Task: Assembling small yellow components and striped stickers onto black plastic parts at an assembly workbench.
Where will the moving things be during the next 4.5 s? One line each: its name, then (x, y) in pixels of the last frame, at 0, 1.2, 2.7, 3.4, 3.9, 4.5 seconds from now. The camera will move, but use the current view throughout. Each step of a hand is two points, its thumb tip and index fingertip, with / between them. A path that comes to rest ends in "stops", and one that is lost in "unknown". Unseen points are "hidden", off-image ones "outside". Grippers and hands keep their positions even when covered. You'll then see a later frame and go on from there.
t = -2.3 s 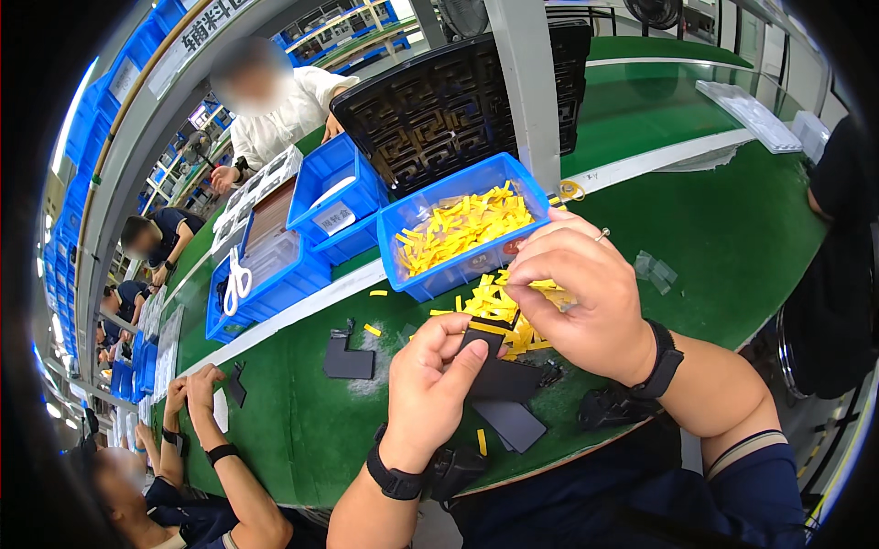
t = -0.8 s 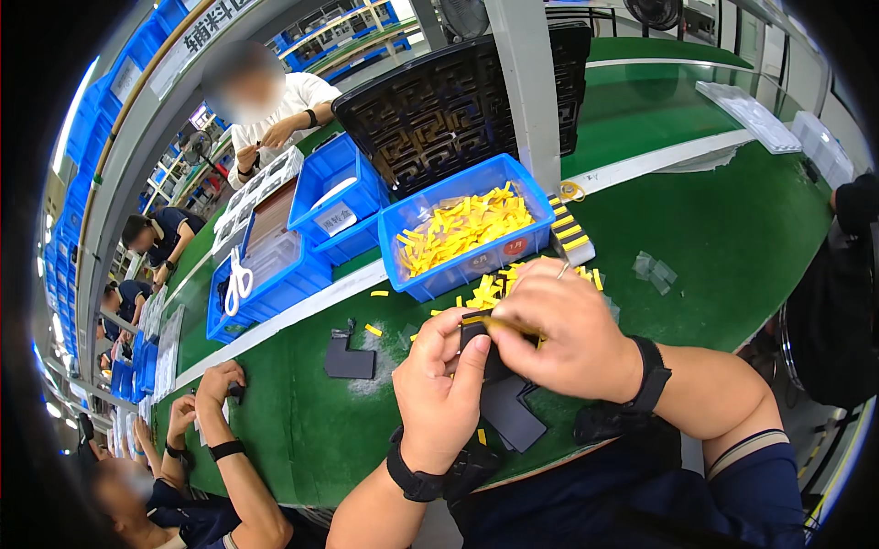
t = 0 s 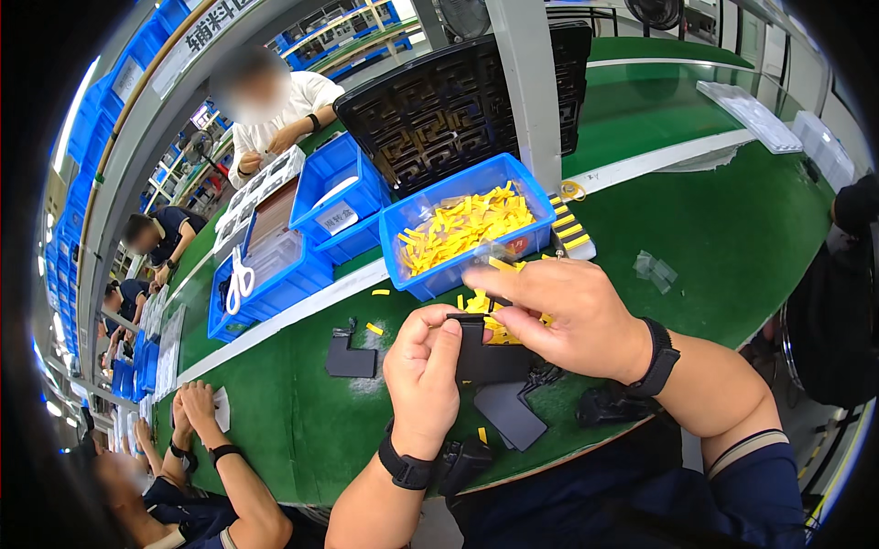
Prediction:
black L-shaped plastic part: (486, 360) (352, 356) stops
black L-shaped plastic part: (510, 409) (510, 409) (520, 398) (498, 364) stops
yellow and black striped sticker strip: (497, 270) (496, 269) (508, 287) (504, 305) (499, 313) (487, 320)
left hand: (451, 323)/(460, 312) (320, 315)/(317, 309) (534, 423)/(508, 357) (489, 341)/(482, 323) (488, 342)/(480, 319) (476, 335)/(470, 313)
right hand: (509, 312)/(481, 275) (503, 291)/(505, 252) (503, 304)/(499, 285) (508, 313)/(499, 300) (499, 319)/(500, 303) (512, 324)/(507, 315)

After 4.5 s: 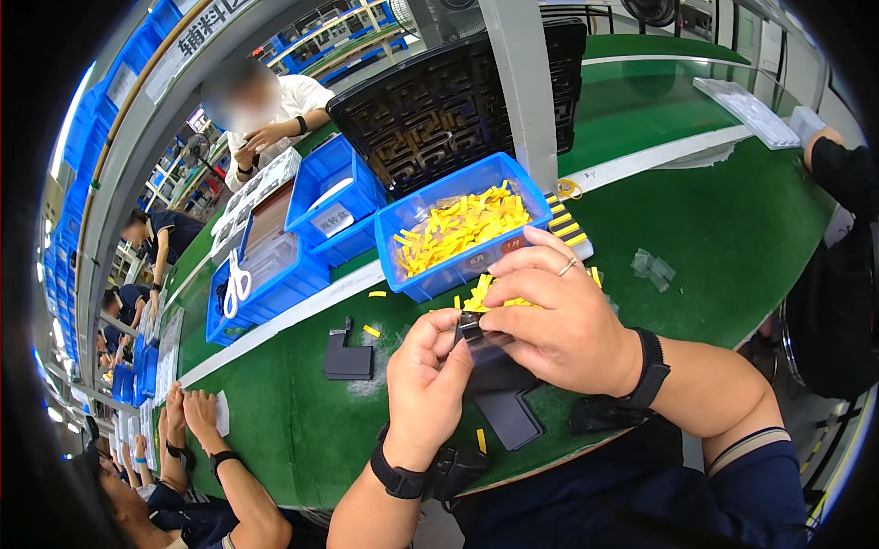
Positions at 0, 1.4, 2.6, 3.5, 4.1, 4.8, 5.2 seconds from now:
black L-shaped plastic part: (494, 365) (491, 355) (488, 347) (486, 351) stops
yellow and black striped sticker strip: (483, 321) (512, 311) (510, 309) (502, 293) (512, 295) (513, 287) (512, 295)
right hand: (508, 325)/(504, 316) (505, 311)/(509, 304) (501, 312)/(505, 299) (501, 306)/(495, 289) (498, 308)/(496, 297) (494, 316)/(494, 300) (498, 308)/(497, 297)

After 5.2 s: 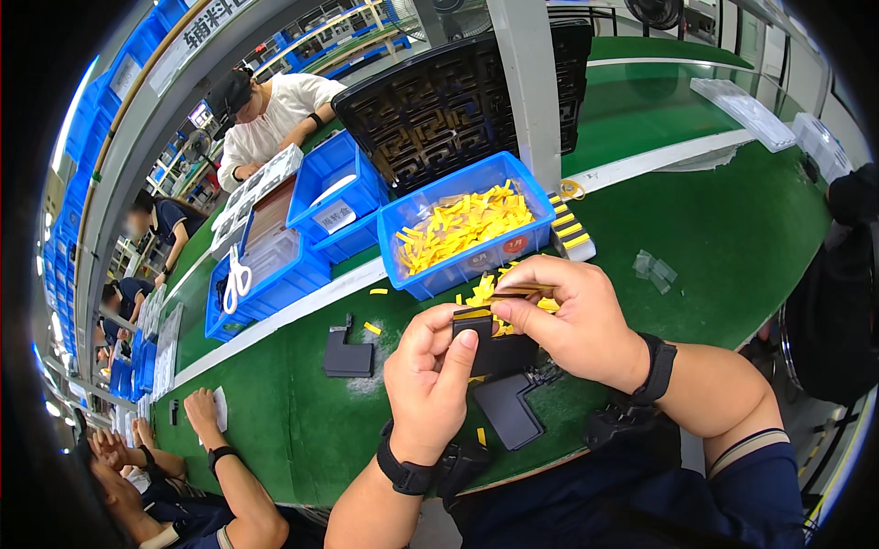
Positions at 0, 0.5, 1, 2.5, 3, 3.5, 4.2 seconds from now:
black L-shaped plastic part: (494, 353) (496, 349) (492, 347) (479, 360) (487, 357) (485, 356) (350, 351)
yellow and black striped sticker strip: (515, 294) (511, 300) (507, 311) (502, 263) (508, 258) (502, 260) (497, 295)
left hand: (471, 334)/(460, 308) (472, 334)/(462, 310) (479, 336)/(463, 310) (445, 323)/(449, 313) (456, 327)/(458, 313) (451, 324)/(454, 311) (466, 334)/(458, 307)
right hand: (501, 307)/(501, 295) (495, 318)/(499, 303) (503, 317)/(506, 304) (515, 298)/(496, 247) (501, 297)/(491, 282) (508, 290)/(493, 279) (492, 311)/(481, 296)

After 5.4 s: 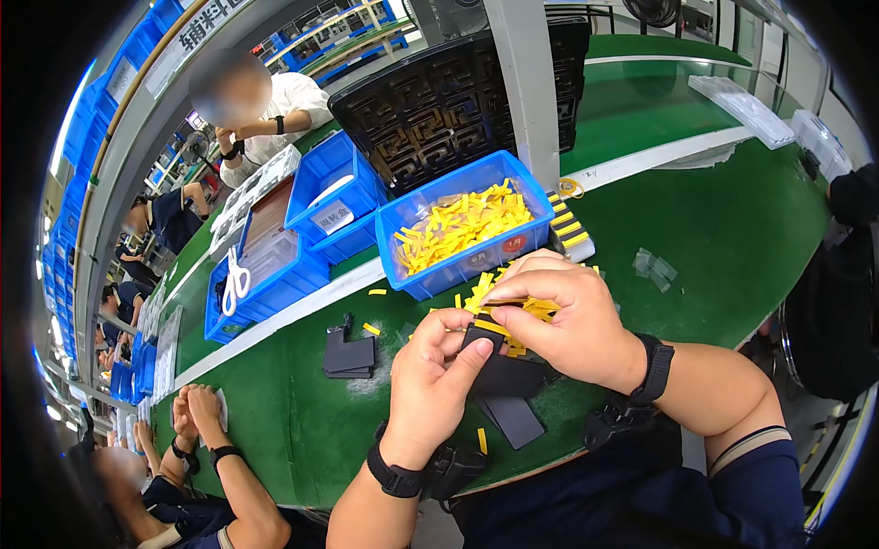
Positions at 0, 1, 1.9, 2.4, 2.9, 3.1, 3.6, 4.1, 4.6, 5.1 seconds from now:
black L-shaped plastic part: (500, 368) (498, 362) (495, 356) (498, 353) (494, 357) (494, 356) (492, 357) (344, 355) stops
black L-shaped plastic part: (515, 419) (515, 419) (515, 419) (515, 419) (515, 419) (515, 419) (515, 419) (515, 419) (515, 419) (521, 401)
yellow and black striped sticker strip: (501, 303) (485, 309) (505, 316) (508, 305) (503, 254) (500, 262) (506, 262) (508, 286) (515, 276) (503, 294)
left hand: (487, 340)/(474, 320) (477, 337)/(469, 313) (480, 338)/(469, 304) (479, 339)/(465, 309) (463, 334)/(462, 311) (467, 335)/(466, 312) (461, 333)/(461, 311) (361, 315)/(347, 295) (452, 340)/(444, 323) (532, 424)/(516, 360)
right hand: (501, 312)/(494, 300) (502, 319)/(506, 304) (504, 326)/(507, 319) (506, 313)/(511, 302) (515, 282)/(504, 249) (509, 292)/(497, 276) (510, 287)/(500, 285) (498, 310)/(477, 243) (505, 289)/(504, 282) (504, 301)/(496, 290)

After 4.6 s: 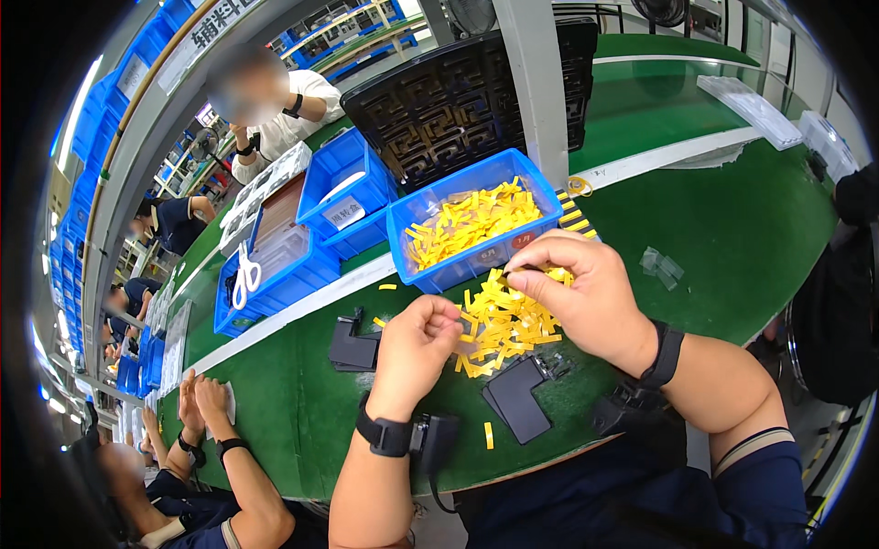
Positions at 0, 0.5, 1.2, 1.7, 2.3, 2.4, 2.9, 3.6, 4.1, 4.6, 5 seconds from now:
black L-shaped plastic part: (518, 399) (527, 393) (510, 362) (515, 361) (503, 352) (497, 352) (501, 344) (497, 340) (499, 344) (498, 345) (474, 344)
yellow and black striped sticker strip: (523, 272) (511, 289) (511, 298) (509, 304) (512, 295) (512, 293) (514, 283) (507, 276) (503, 271) (501, 283) hidden
left hand: (460, 334)/(453, 318) (538, 419)/(524, 355) (493, 338)/(486, 313) (493, 339)/(484, 314) (479, 329)/(475, 304) (474, 326)/(469, 300) (475, 325)/(468, 294) (472, 324)/(462, 298) (476, 328)/(468, 304) (472, 326)/(466, 301) (441, 319)/(438, 298)
right hand: (514, 284)/(513, 277) (513, 296)/(505, 284) (508, 306)/(505, 292) (509, 316)/(509, 296) (518, 312)/(517, 310) (507, 327)/(506, 326) (519, 296)/(520, 285) (523, 298)/(522, 286) (519, 277)/(511, 268) (512, 284)/(503, 275) (518, 279)/(505, 272)

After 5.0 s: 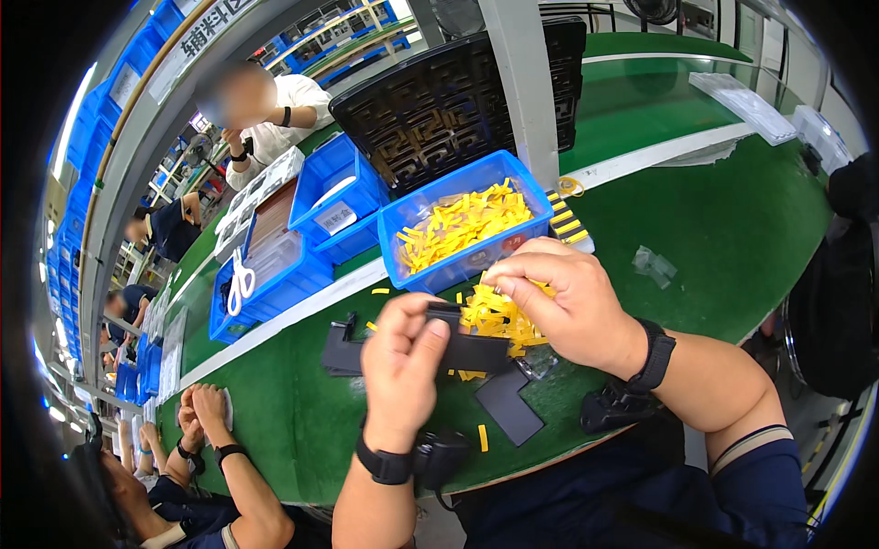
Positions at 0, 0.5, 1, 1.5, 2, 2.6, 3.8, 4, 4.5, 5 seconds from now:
black L-shaped plastic part: (464, 349) (346, 349) stops
black L-shaped plastic part: (510, 404) (510, 404) (510, 404) (519, 397) (530, 404) (500, 367) (499, 358) stops
left hand: (432, 323)/(429, 302) (433, 328)/(422, 301) (449, 339)/(443, 327) (537, 429)/(504, 368) (550, 434)/(511, 369) (490, 340)/(486, 330) (476, 334)/(466, 312) (475, 336)/(466, 313) (469, 332)/(464, 306) (486, 340)/(467, 307)
right hand: (508, 282)/(495, 275) (494, 321)/(466, 273) (502, 291)/(498, 281) (499, 297)/(492, 290) (497, 304)/(495, 292) (504, 307)/(493, 287) (505, 319)/(507, 307) (504, 312)/(504, 302) (506, 311)/(507, 303) (494, 335)/(493, 328)

